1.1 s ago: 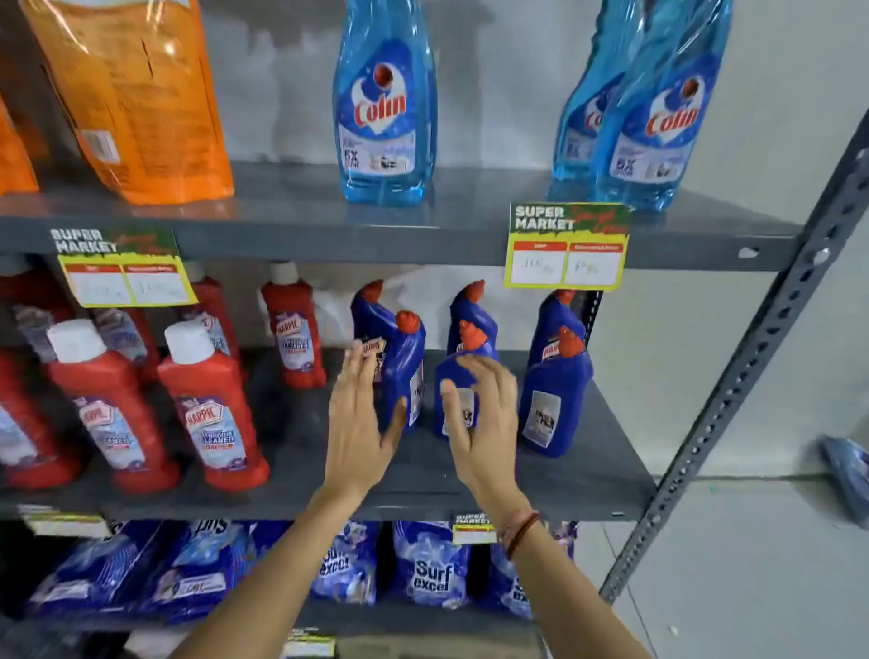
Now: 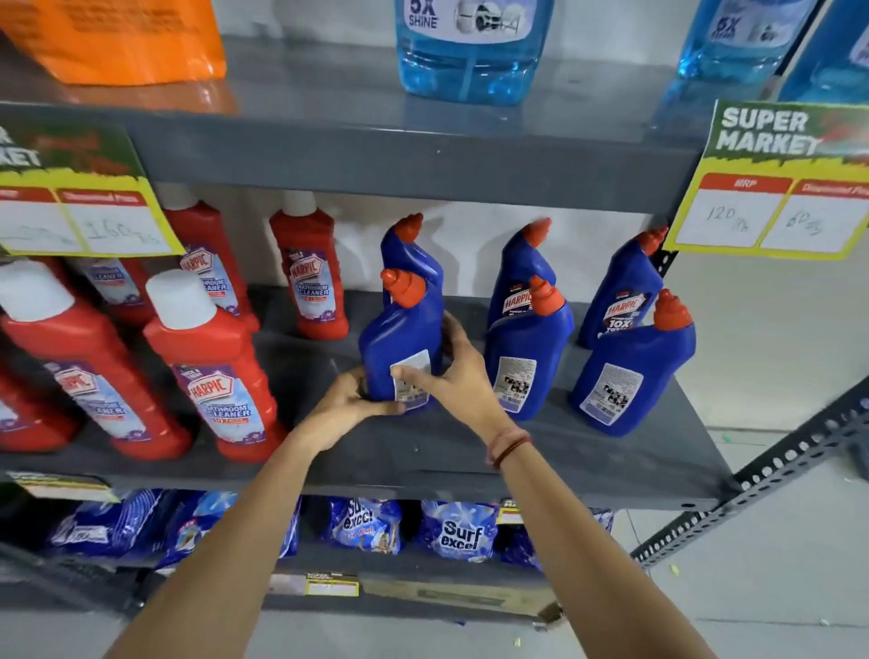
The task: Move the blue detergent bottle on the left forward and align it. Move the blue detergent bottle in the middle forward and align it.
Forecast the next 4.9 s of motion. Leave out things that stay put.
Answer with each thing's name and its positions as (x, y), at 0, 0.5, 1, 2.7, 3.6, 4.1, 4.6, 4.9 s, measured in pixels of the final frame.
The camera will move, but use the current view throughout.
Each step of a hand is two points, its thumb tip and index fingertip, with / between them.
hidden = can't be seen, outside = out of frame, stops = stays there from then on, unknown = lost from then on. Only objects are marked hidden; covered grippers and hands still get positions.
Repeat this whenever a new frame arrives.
blue Harpic bottle with red cap: (525, 353) (525, 353) (525, 353) (555, 316) (523, 343) stops
blue Harpic bottle with red cap: (633, 370) (633, 370) (633, 370) (633, 370) (633, 370) (633, 370) (627, 363) (655, 330)
right hand: (396, 370)/(422, 319) (377, 361)/(406, 349) (381, 347)/(423, 309) (525, 319)/(579, 276) (500, 341)/(533, 305) (654, 345)/(710, 326) (613, 372)/(636, 370) (648, 350)/(682, 329)

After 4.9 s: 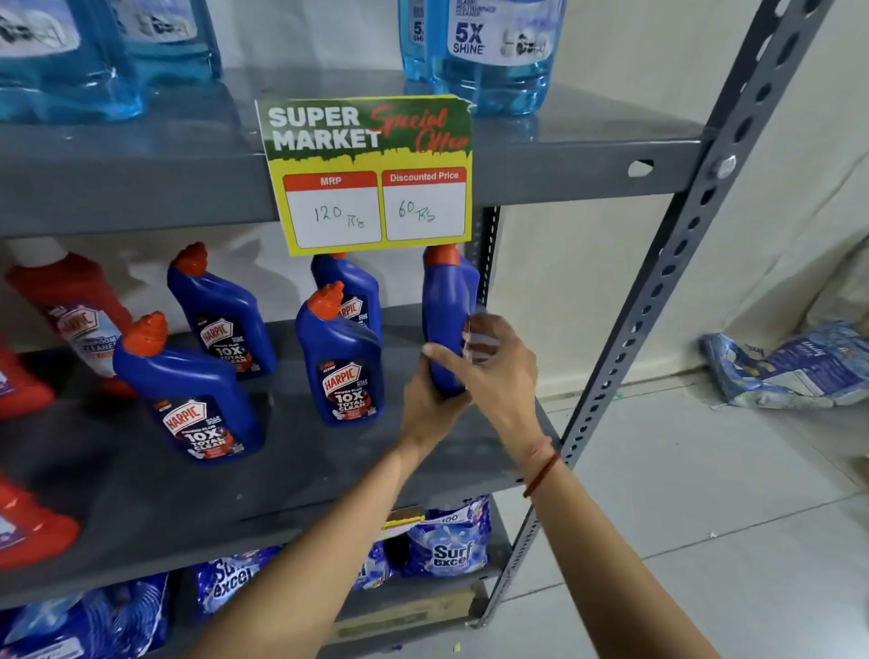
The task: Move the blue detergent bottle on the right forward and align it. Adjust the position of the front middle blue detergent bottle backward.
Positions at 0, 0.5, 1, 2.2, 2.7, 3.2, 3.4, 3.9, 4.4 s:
blue Harpic bottle with red cap: (341, 360) (341, 360) (341, 360) (341, 360) (341, 360) (345, 374) (349, 398) (353, 417) (346, 423)
blue Harpic bottle with red cap: (447, 323) (479, 328) (475, 340) (490, 393) stops
left hand: (473, 387)/(451, 350) (473, 386)/(471, 350) (468, 398)/(451, 385) (481, 462)/(462, 434) (318, 426)/(295, 408) (343, 436)/(323, 410) (343, 464)/(324, 434) (345, 479)/(324, 445) (208, 484)/(199, 470)
right hand: (428, 346)/(466, 318) (461, 352)/(484, 316) (492, 358)/(487, 353) (512, 426)/(512, 411) (383, 441)/(397, 413) (367, 415)/(374, 390) (371, 444)/(377, 417) (372, 461)/(380, 432) (253, 512)/(261, 486)

